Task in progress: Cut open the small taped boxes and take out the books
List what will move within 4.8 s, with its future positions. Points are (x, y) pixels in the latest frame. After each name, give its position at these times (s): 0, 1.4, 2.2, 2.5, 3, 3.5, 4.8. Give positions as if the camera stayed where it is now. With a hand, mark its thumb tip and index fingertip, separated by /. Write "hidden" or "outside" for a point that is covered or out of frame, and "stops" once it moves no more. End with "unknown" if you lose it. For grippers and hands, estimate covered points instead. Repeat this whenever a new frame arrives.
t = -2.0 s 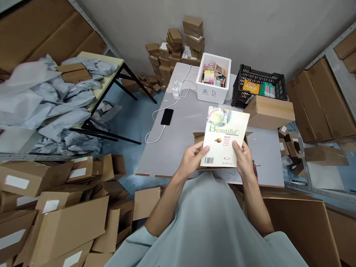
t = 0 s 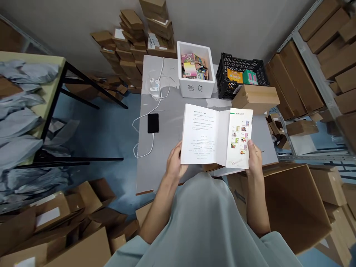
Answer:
paperback book with fruit cover: (217, 136) (229, 137) (241, 135) (227, 137) (229, 139) (242, 139) (250, 157)
left hand: (186, 143)/(191, 142) (230, 145)/(225, 155) (255, 151)/(249, 143) (225, 147)/(221, 146) (235, 157)/(230, 156) (263, 161)/(260, 155) (247, 159)/(250, 152)
right hand: (249, 139)/(238, 140) (263, 139)/(252, 142) (261, 145)/(249, 142) (262, 142)/(253, 145) (264, 144)/(252, 146) (278, 151)/(257, 146) (274, 153)/(268, 142)

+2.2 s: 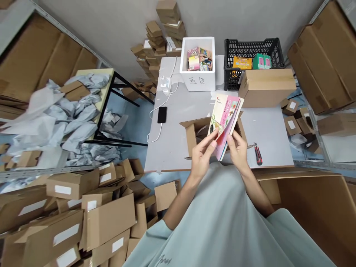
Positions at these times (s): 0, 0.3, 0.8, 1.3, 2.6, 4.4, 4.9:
paperback book with fruit cover: (225, 125) (210, 126) (209, 127) (218, 128) (229, 148) (240, 65) (240, 65)
small open cardboard box: (209, 136) (209, 136) (209, 136) (209, 136) (209, 136) (216, 134) (185, 150)
left hand: (216, 140)/(218, 132) (174, 131)/(183, 132) (175, 141)/(185, 143) (214, 151)/(219, 144) (199, 147)/(206, 140) (184, 146)/(190, 147) (142, 198)/(146, 188)
right hand: (227, 134)/(220, 130) (242, 133)/(235, 137) (240, 135)/(229, 137) (238, 141)/(221, 135) (236, 144)/(234, 130) (244, 136)/(241, 137) (198, 150)/(198, 145)

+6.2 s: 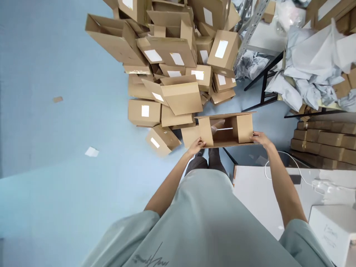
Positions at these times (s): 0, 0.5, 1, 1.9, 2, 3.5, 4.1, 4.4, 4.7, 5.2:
small open cardboard box: (225, 131) (222, 123) (224, 116) stops
left hand: (208, 142)/(206, 139) (211, 127)/(208, 126) (205, 139)/(202, 138) (255, 255)/(256, 238) (255, 265)/(256, 248) outside outside outside outside outside
right hand: (247, 138)/(248, 135) (237, 120)/(237, 118) (233, 127)/(233, 126) outside outside outside outside outside outside outside

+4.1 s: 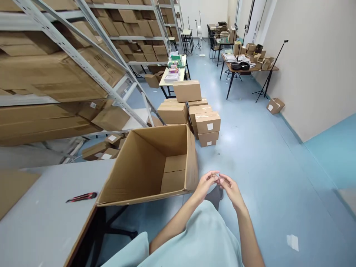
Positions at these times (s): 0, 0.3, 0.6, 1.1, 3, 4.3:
wider taped cardboard box: (187, 91) (187, 91) (187, 91) (187, 91) (179, 82) (200, 137)
left hand: (220, 177)/(220, 173) (231, 142)/(231, 142) (239, 121)/(239, 123) (241, 96)/(239, 100) (189, 76)/(185, 83) (230, 115)/(233, 125)
right hand: (220, 178)/(217, 175) (232, 146)/(229, 148) (241, 127)/(237, 130) (243, 102)/(239, 107) unknown

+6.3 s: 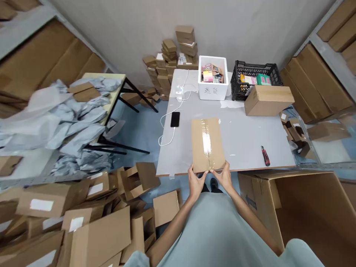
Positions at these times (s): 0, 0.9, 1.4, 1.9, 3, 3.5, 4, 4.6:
right hand: (212, 170)/(223, 161) (237, 209)/(246, 196) outside outside outside outside outside outside

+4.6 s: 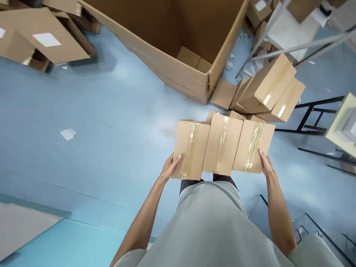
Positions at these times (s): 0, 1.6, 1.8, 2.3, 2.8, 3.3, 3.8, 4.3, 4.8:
small taped cardboard box: (190, 150) hidden hidden hidden outside outside outside outside outside
small taped cardboard box: (223, 144) hidden hidden hidden outside outside outside outside outside
small taped cardboard box: (254, 147) hidden outside hidden outside outside outside outside outside

